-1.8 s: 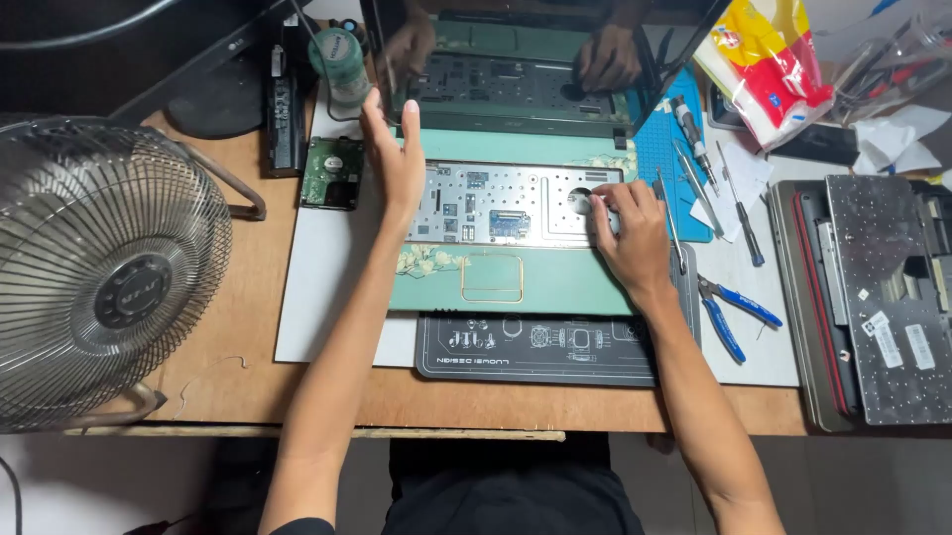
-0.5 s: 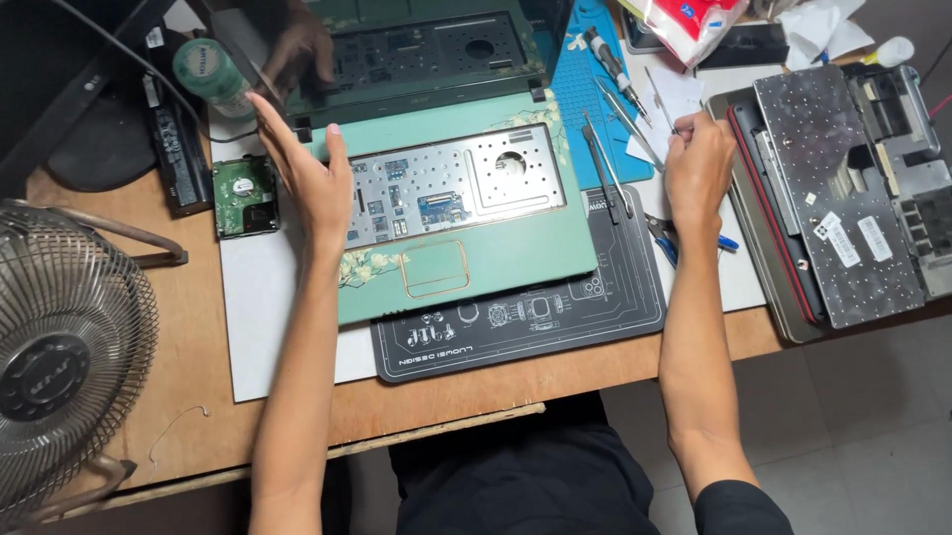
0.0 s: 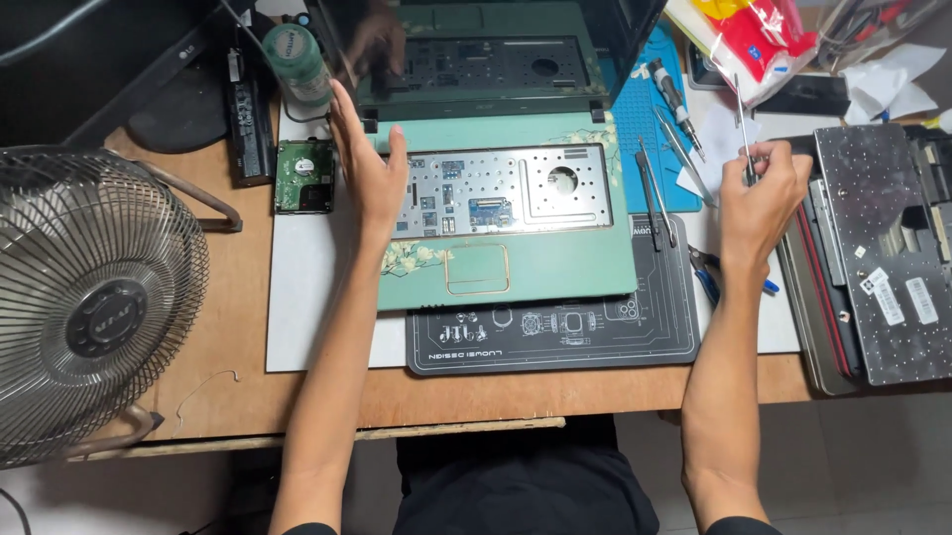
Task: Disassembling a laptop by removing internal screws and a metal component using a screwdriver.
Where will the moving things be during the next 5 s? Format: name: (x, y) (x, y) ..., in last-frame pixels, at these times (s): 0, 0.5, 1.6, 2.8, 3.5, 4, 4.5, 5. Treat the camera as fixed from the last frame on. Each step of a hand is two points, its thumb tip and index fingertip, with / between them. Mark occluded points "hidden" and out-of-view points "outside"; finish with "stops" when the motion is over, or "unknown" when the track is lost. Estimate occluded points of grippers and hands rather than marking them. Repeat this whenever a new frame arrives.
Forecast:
black precision screwdriver with blue cap: (747, 152) (681, 167) (497, 133) (486, 145) (474, 170) stops
left hand: (392, 127)/(331, 85) (453, 176)/(454, 143) (488, 202)/(494, 199) (470, 194)/(486, 175) (484, 206)/(490, 202) (476, 208)/(482, 208) stops
right hand: (746, 165)/(749, 153) (678, 186)/(676, 152) (506, 120)/(534, 68) (498, 147)/(520, 101) (486, 162)/(495, 123) (479, 169)/(491, 129) stops

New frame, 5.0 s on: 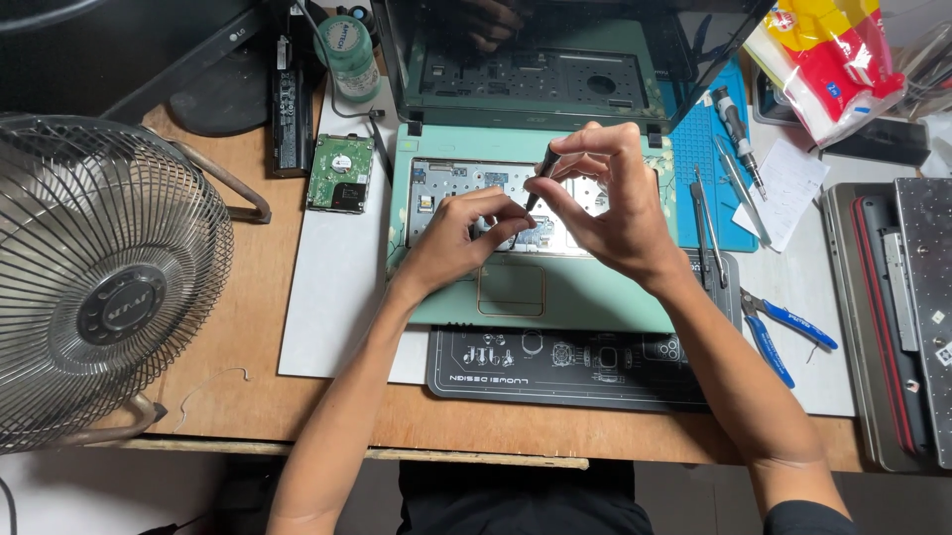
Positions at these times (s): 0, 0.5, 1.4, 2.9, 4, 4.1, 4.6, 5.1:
left hand: (527, 225)/(533, 223) (526, 228)/(531, 229) (537, 224)/(538, 218) (539, 224)/(529, 215) (518, 205)/(544, 206) (496, 194)/(541, 203) (510, 185)/(523, 190) (498, 180)/(514, 178)
right hand: (540, 185)/(564, 141) (529, 194)/(564, 159) (528, 203)/(536, 180) (537, 197)/(560, 165) (545, 193)/(566, 166) (550, 187)/(559, 163) (537, 206)/(559, 174) (550, 175)/(567, 127)

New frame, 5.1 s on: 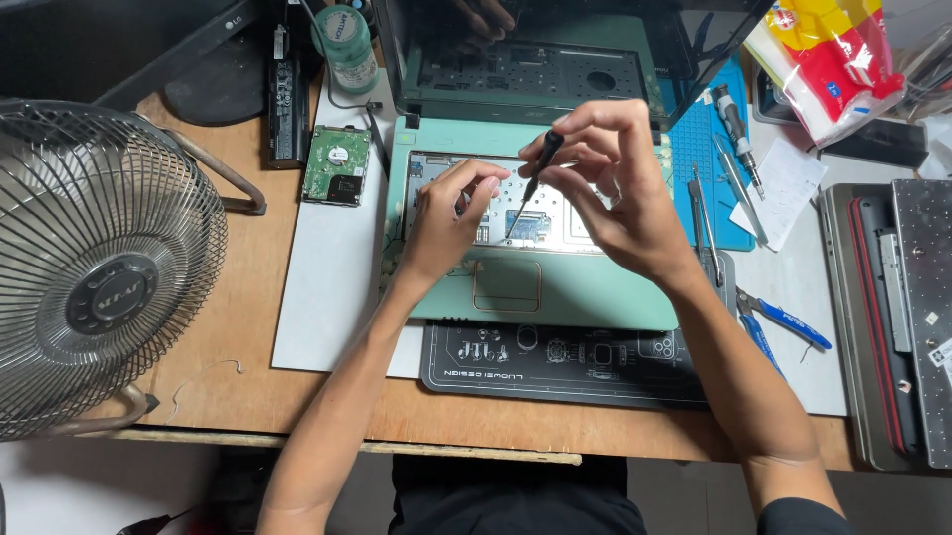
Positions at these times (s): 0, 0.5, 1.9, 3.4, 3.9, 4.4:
black precision screwdriver with blue cap: (535, 178) (602, 119) (580, 136) (607, 164) (652, 156) (569, 165)
left hand: (494, 174)/(511, 173) (517, 199)/(515, 185) (518, 192)/(514, 195) (427, 141)/(440, 157) (493, 182)/(497, 186) (519, 195)/(527, 188)
right hand: (546, 170)/(563, 122) (638, 95)/(697, 65) (589, 107)/(649, 82) (587, 150)/(603, 96) (650, 137)/(665, 128) (574, 152)/(575, 144)

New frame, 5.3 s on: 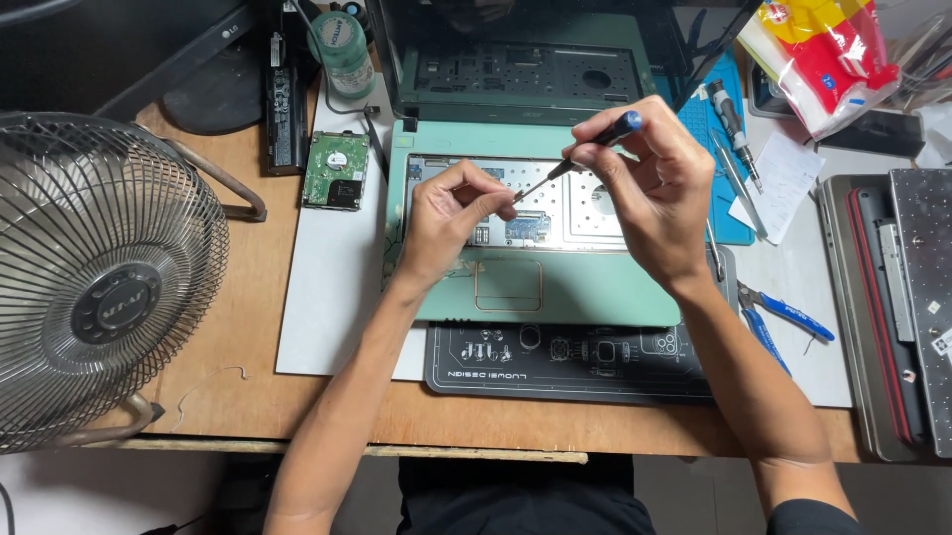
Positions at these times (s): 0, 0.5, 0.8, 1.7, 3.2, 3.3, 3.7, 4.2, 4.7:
black precision screwdriver with blue cap: (568, 163) (594, 133) (594, 135) (599, 137) (528, 199) (531, 198) stops
left hand: (511, 196)/(508, 198) (489, 174)/(484, 174) (486, 173)/(483, 174) (502, 189)/(495, 191) (497, 177)/(517, 206) (499, 178)/(517, 208) (502, 182)/(517, 212) stops
right hand: (580, 142)/(580, 135) (658, 105)/(658, 94) (661, 103)/(658, 90) (640, 107)/(694, 73) (530, 195)/(551, 157) (528, 198)/(556, 160) (532, 201)/(567, 170) (541, 196)/(568, 168) (545, 186)/(563, 161)

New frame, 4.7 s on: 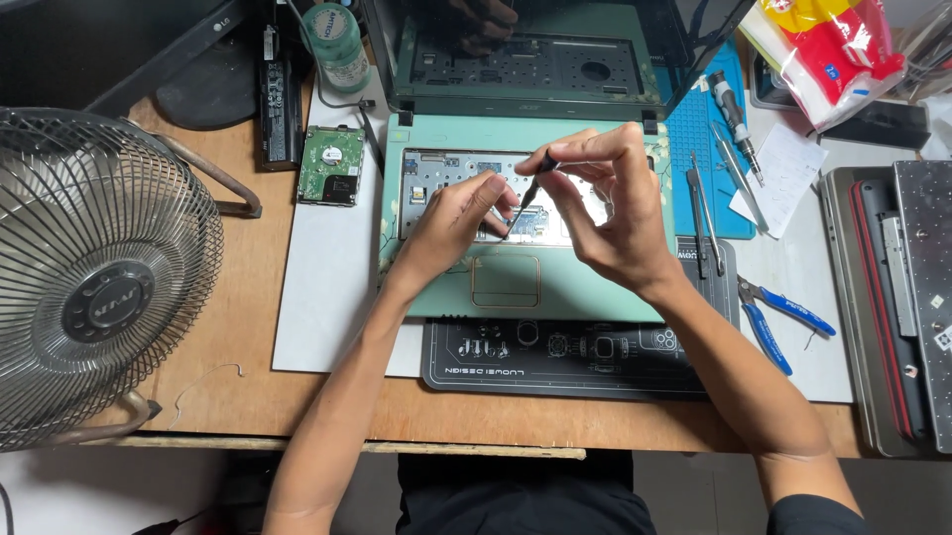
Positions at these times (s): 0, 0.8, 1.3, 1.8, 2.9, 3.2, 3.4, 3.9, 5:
black precision screwdriver with blue cap: (531, 190) (526, 193) (533, 201) (520, 196) (533, 185) (554, 167) (559, 163) (547, 156) (430, 159)
hard drive with green circuit board in metal caddy: (330, 166) (330, 166) (330, 166) (330, 166) (330, 166) (330, 166) (330, 166) (330, 166) (302, 173)
left hand: (500, 177)/(513, 211) (501, 177)/(513, 213) (502, 179)/(512, 211) (504, 179)/(511, 214) (508, 185)/(521, 215) (527, 215)/(533, 209) (529, 221)/(529, 213) (514, 199)/(514, 206) (340, 164)/(271, 130)
right hand: (539, 180)/(557, 154) (531, 186)/(549, 161) (534, 194)/(565, 169) (530, 188)/(541, 166) (534, 170)/(565, 135) (559, 145)/(601, 114) (564, 143)/(609, 96) (566, 136)/(608, 94) (422, 169)/(410, 149)

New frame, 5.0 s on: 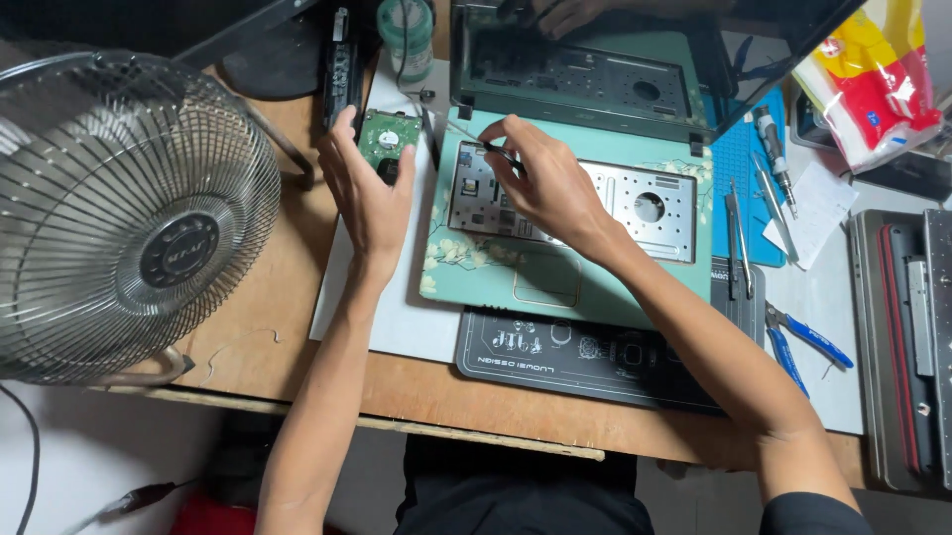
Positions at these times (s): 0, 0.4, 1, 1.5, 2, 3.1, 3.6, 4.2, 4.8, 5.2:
black precision screwdriver with blue cap: (498, 152) (440, 141) (435, 146) (433, 145) (434, 149) (441, 149) (544, 202) (661, 201) (663, 198) (660, 193)
hard drive with green circuit board in metal caddy: (387, 149) (379, 149) (377, 148) (378, 149) (381, 150) (382, 149) (393, 151) (392, 165) (595, 143) (618, 120)
left hand: (408, 147)/(353, 105) (411, 164)/(332, 120) (418, 174)/(345, 123) (417, 173)/(350, 126) (419, 174)/(361, 138) (416, 176)/(353, 131) (411, 173)/(368, 142) (402, 191)/(367, 168) (569, 171)/(560, 126) (580, 137)/(588, 104)
right hand: (489, 160)/(482, 140) (438, 145)/(431, 130) (429, 145)/(424, 136) (427, 145)/(421, 138) (426, 149)/(419, 143) (434, 149)/(426, 140) (556, 208)/(543, 200) (667, 209)/(664, 199) (670, 210)/(673, 200) (666, 196)/(676, 173)

